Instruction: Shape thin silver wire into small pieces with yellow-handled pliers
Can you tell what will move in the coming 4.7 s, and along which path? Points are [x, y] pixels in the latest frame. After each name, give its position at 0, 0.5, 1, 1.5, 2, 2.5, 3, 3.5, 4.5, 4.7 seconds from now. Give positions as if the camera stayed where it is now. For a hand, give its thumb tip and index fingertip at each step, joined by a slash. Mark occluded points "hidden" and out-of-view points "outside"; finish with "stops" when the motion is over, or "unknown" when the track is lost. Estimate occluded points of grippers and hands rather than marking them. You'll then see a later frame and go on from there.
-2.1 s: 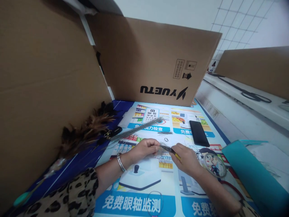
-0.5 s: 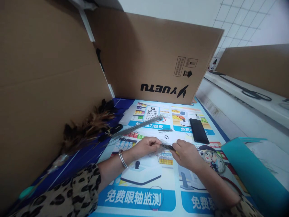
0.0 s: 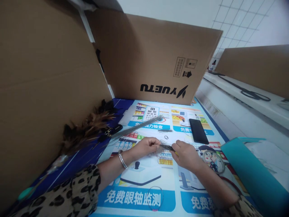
yellow-handled pliers: [171, 149] [171, 149] [171, 149] [171, 149] [172, 148] [176, 142] [176, 142] [180, 138] [176, 142] [176, 141]
bent thin silver wire piece: [160, 152] [160, 152] [160, 152] [160, 152] [161, 149] [164, 146] [167, 149] stops
left hand: [160, 147]/[159, 149] [160, 147]/[160, 149] [160, 147]/[159, 149] [160, 147]/[159, 149] [160, 146]/[160, 147] [161, 145]/[161, 146] [164, 150]/[166, 146] [162, 148]/[165, 143] [163, 146]/[163, 149] [163, 146]/[164, 149]
right hand: [173, 151]/[174, 150] [173, 151]/[174, 150] [173, 152]/[174, 150] [173, 151]/[174, 150] [173, 150]/[174, 149] [172, 147]/[171, 144] [172, 146]/[171, 146] [175, 143]/[175, 143] [172, 144]/[170, 144] [173, 143]/[171, 143]

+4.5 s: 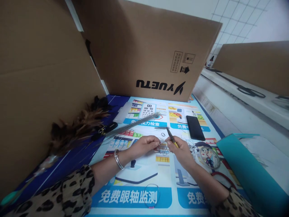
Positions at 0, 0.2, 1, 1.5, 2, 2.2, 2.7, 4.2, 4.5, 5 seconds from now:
left hand: [159, 143]/[160, 146] [159, 144]/[160, 146] [162, 146]/[161, 147] [158, 142]/[158, 143] stops
right hand: [169, 141]/[167, 142] [170, 141]/[168, 140] [167, 144]/[166, 142] [166, 148]/[166, 144] [167, 147]/[166, 143] stops

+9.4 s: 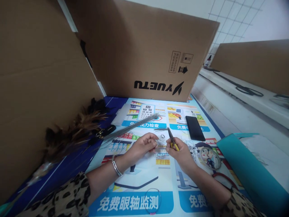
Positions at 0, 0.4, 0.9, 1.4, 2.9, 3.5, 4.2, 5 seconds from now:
yellow-handled pliers: [173, 140] [173, 140] [170, 142] [170, 142] [174, 145] [174, 140] [172, 143] [171, 146]
bent thin silver wire piece: [161, 146] [162, 146] [162, 149] [162, 151] [156, 143] [161, 147] [160, 147] [160, 149]
left hand: [157, 142]/[158, 140] [157, 141]/[158, 141] [159, 147]/[160, 147] [158, 149]/[159, 149] [151, 138]/[151, 140] [156, 144]/[156, 145] [155, 143]/[155, 145] [156, 147]/[155, 148]
right hand: [167, 148]/[168, 143] [167, 148]/[168, 143] [165, 150]/[166, 145] [165, 150]/[165, 146] [174, 148]/[176, 146] [175, 142]/[175, 139] [174, 145]/[173, 140] [171, 150]/[169, 148]

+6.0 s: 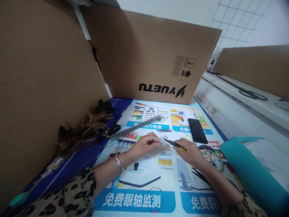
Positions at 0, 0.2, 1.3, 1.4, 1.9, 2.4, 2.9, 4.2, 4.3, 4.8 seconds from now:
bent thin silver wire piece: [164, 149] [164, 149] [163, 157] [161, 160] [158, 171] [158, 169] [164, 150] [163, 150] [162, 150] [160, 152]
left hand: [160, 145]/[161, 145] [160, 147]/[161, 148] [159, 154]/[158, 155] [158, 157]/[158, 158] [158, 166]/[158, 167] [159, 162]/[158, 162] [159, 149]/[160, 149] [159, 149]/[160, 150] stops
right hand: [176, 148]/[174, 144] [176, 148]/[174, 144] [178, 148]/[177, 146] [179, 150]/[178, 148] [177, 152]/[179, 151] [179, 149]/[180, 149] [178, 147]/[177, 145] [175, 148]/[175, 145] stops

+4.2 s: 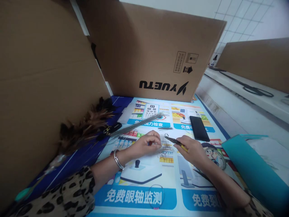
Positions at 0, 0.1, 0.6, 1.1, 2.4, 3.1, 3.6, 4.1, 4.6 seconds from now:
yellow-handled pliers: [177, 142] [176, 143] [175, 144] [173, 146] [173, 146] [174, 145] [176, 144] [173, 145] [172, 147]

